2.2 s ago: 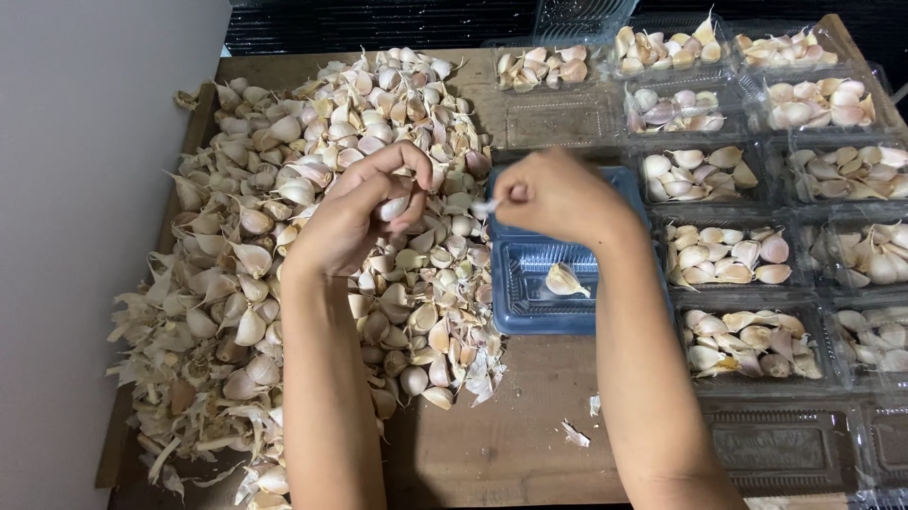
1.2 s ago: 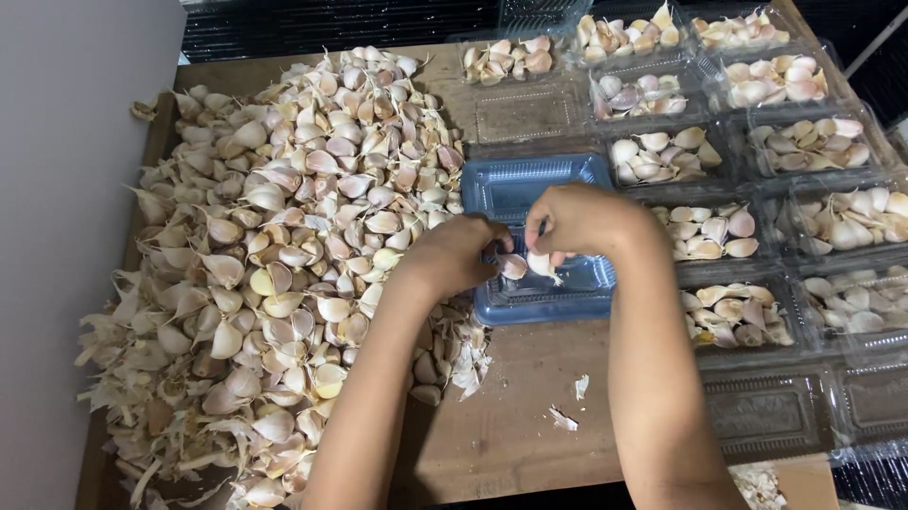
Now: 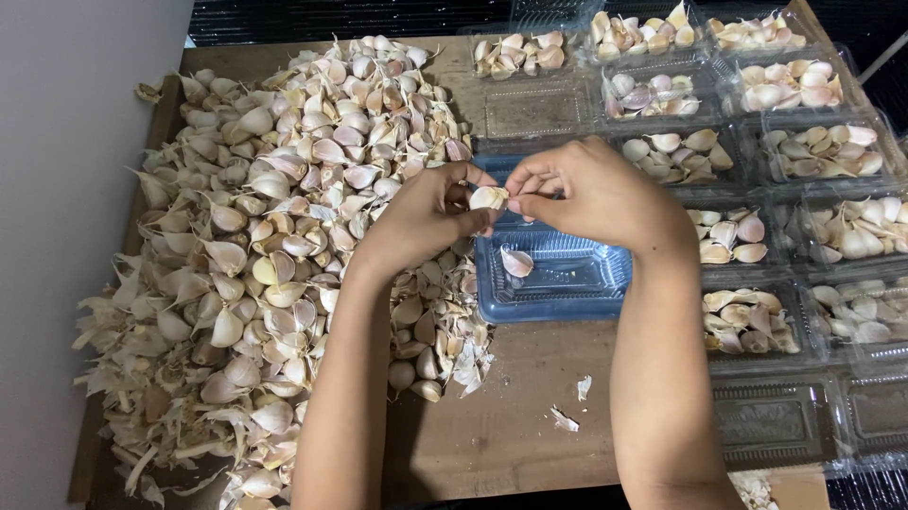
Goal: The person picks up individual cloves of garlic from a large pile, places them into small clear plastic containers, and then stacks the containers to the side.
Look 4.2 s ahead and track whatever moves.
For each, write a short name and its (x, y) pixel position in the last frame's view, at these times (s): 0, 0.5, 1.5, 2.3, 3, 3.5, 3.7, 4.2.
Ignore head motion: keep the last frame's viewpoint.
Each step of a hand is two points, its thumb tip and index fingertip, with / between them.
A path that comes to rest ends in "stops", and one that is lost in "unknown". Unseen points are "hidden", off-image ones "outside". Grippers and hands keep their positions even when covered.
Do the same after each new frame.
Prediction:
large cream garlic clove: (488, 198) (467, 188) (423, 168) (443, 170) (417, 147) (510, 226) (541, 263) (551, 266)
left hand: (491, 220)/(497, 188) (463, 206)/(474, 177) (432, 190)/(437, 164) (451, 184)/(455, 156) (423, 152)/(411, 120) (519, 254)/(530, 233) (531, 280)/(553, 253) (496, 260)/(510, 220)
right hand: (520, 202)/(513, 207) (501, 179)/(487, 188) (458, 163)/(430, 160) (454, 152)/(458, 163) (472, 226)/(465, 242) (544, 178)/(530, 190) (544, 202)/(533, 198) (530, 234)/(519, 219)

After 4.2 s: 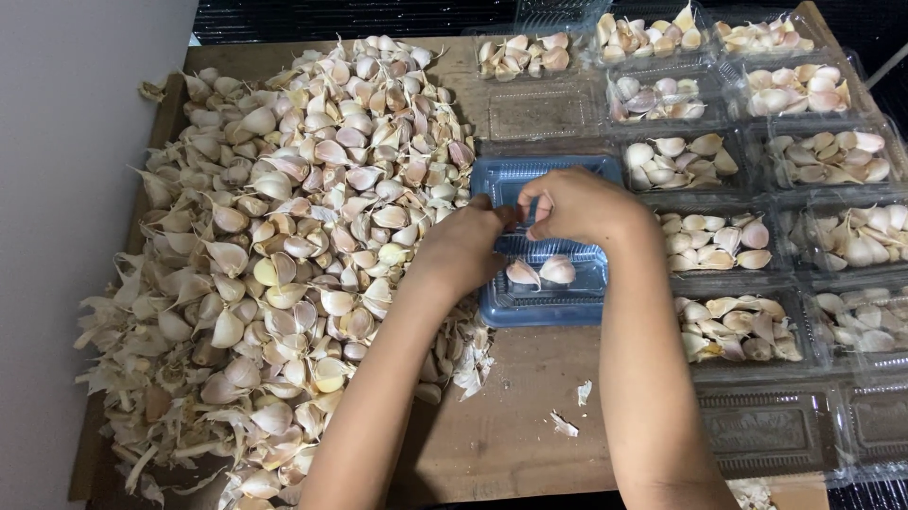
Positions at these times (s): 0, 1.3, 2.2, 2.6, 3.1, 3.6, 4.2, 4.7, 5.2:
pale pink garlic clove: hidden hidden hidden hidden hidden hidden (440, 212) (446, 205) (432, 192)
left hand: (499, 264)/(513, 224) (399, 269)/(410, 240) (389, 268)/(396, 252) (419, 239)/(410, 238) (408, 250)/(396, 247) (399, 248)/(385, 257) (404, 222)/(419, 205) (451, 226)/(441, 210) (459, 209)/(444, 209)
right hand: (533, 238)/(523, 222) (453, 245)/(431, 242) (425, 293)/(400, 259) (444, 269)/(396, 205) (446, 253)/(400, 211) (470, 268)/(454, 240) (441, 237)/(421, 209) (441, 240)/(438, 215) (441, 222)/(428, 185)

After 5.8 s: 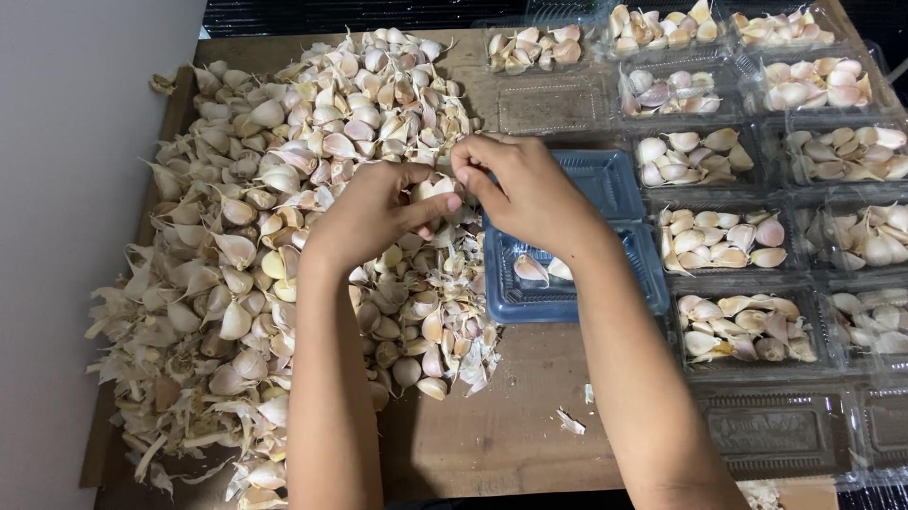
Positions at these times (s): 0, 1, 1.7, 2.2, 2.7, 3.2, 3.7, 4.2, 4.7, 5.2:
pale pink garlic clove: (434, 188) hidden (526, 255) stops
white-pink garlic clove: hidden hidden hidden hidden hidden hidden hidden (449, 195) (448, 206) (452, 221)
left hand: (469, 203)/(453, 212) (482, 232)/(450, 231) (509, 254)/(506, 246) (585, 286)/(587, 287) (423, 234)/(422, 235) (413, 229)/(412, 219) (409, 246)/(411, 233) (385, 217)/(392, 201) (394, 209)/(393, 177) (400, 193)/(401, 182)
right hand: (464, 178)/(455, 181) (480, 205)/(460, 186) (569, 229)/(567, 232) (580, 202)/(570, 211) (477, 225)/(463, 234) (454, 253)/(435, 212) (443, 253)/(424, 223) (468, 230)/(426, 193) (470, 232)/(430, 208) (466, 239)/(420, 201)

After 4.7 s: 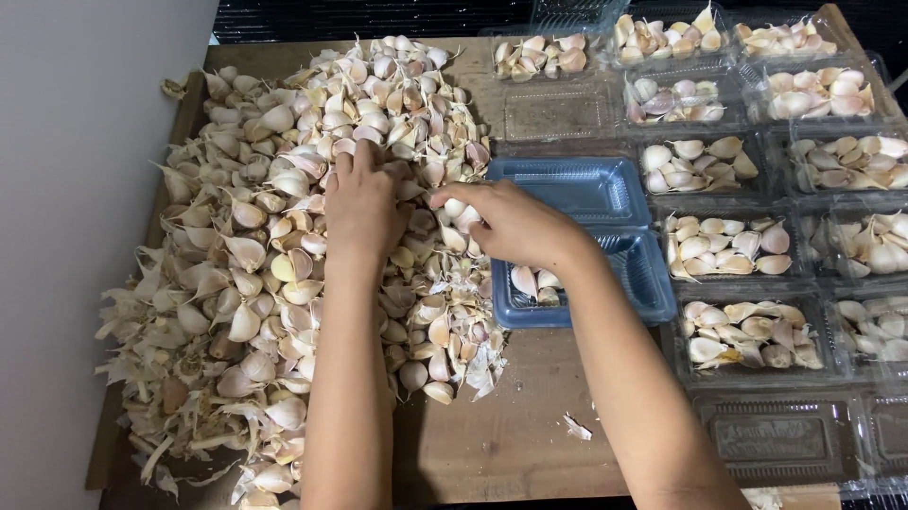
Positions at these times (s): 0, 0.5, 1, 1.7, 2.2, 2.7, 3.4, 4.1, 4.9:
white-pink garlic clove: (460, 211) (463, 225) (496, 181) (530, 158) (540, 154) (528, 160) (542, 155) (530, 142) (517, 197)
slender pink garlic clove: hidden (411, 173) (458, 184) (472, 170) (471, 155) (469, 150) (480, 156) (478, 155) (448, 154)
left hand: (403, 213)/(402, 182) (411, 198)/(412, 187) (445, 192)/(467, 174) (460, 174)/(480, 151) (478, 184)/(469, 145) (485, 172)/(471, 140) (473, 180)/(482, 141) (474, 175)/(487, 142) (448, 173)/(465, 154)
right hand: (482, 237)/(442, 213) (478, 244)/(432, 206) (495, 199)/(469, 161) (517, 163)/(488, 146) (500, 150)/(493, 158) (502, 156)/(497, 169) (503, 150)/(490, 143) (503, 130)/(495, 136) (497, 215)/(482, 223)

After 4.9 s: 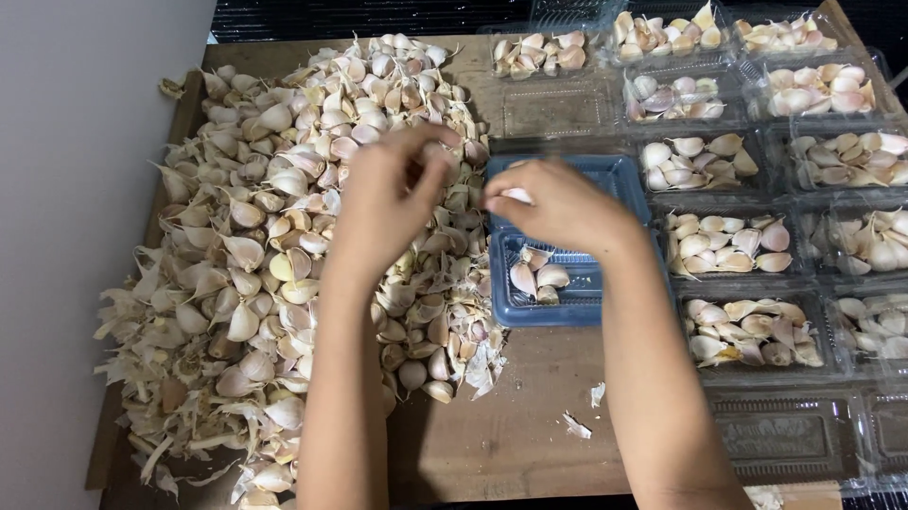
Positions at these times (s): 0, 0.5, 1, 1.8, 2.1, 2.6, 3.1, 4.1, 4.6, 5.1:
white-pink garlic clove: (515, 195) (617, 262) (600, 272) stops
slender pink garlic clove: (444, 153) (575, 271) stops
plump ivory garlic clove: hidden hidden hidden hidden hidden hidden (438, 251) (427, 185) stops
left hand: (445, 173)/(462, 153) (544, 246)/(558, 215) (520, 259)/(528, 234) (405, 275)/(427, 236) (403, 251)/(427, 231) (397, 264)/(416, 234) (405, 250)/(413, 224) (452, 250)/(455, 130) (434, 205)/(446, 178) (430, 209)/(433, 188)
right hand: (494, 214)/(480, 222) (581, 218)/(573, 226) (591, 224)/(592, 228) (466, 322)/(458, 332) (451, 283)/(426, 284) (440, 324)/(427, 329) (443, 261)/(424, 264) (421, 211)/(414, 162) (437, 177)/(427, 162) (442, 186)/(427, 177)

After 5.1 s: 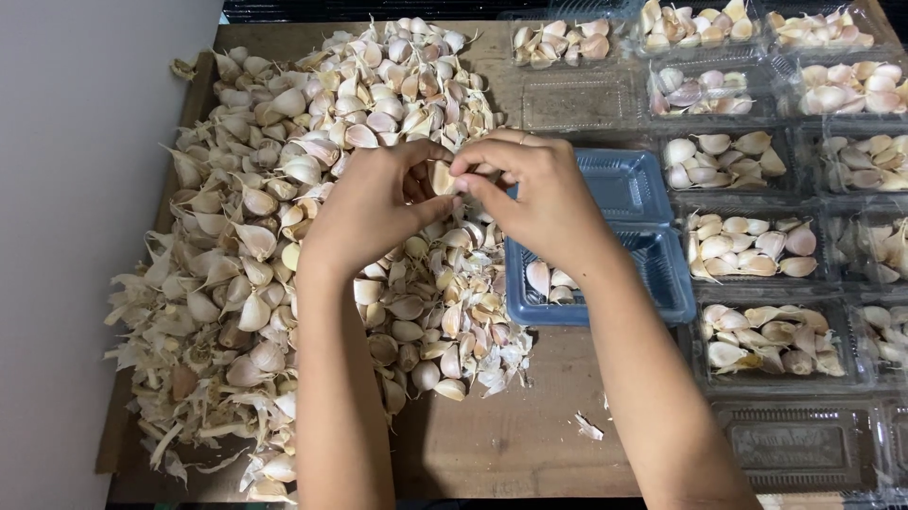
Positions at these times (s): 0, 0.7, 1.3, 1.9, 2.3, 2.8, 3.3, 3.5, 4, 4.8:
plump ivory garlic clove: (443, 177) (415, 193) (397, 203) (398, 196) (430, 171) (624, 298) (614, 290) (609, 294) stops
white garlic clove: hidden hidden hidden hidden (507, 203) (645, 251) (625, 288) (619, 293) (633, 291) (629, 281)
left hand: (448, 206)/(452, 184) (395, 233)/(393, 212) (398, 244)/(402, 217) (410, 226)/(403, 215) (459, 199)/(436, 185) (623, 321)/(616, 296) (602, 305)/(609, 291) (597, 304)/(626, 283) (590, 298)/(616, 301) (569, 285)/(586, 248)
right hand: (462, 183)/(448, 173) (401, 322)/(386, 323) (446, 235)/(427, 239) (433, 307)/(422, 307) (505, 223)/(482, 212) (635, 276)/(624, 268) (628, 277)/(608, 267) (639, 287)/(620, 277) (640, 274)/(625, 253) (646, 286)/(620, 241)

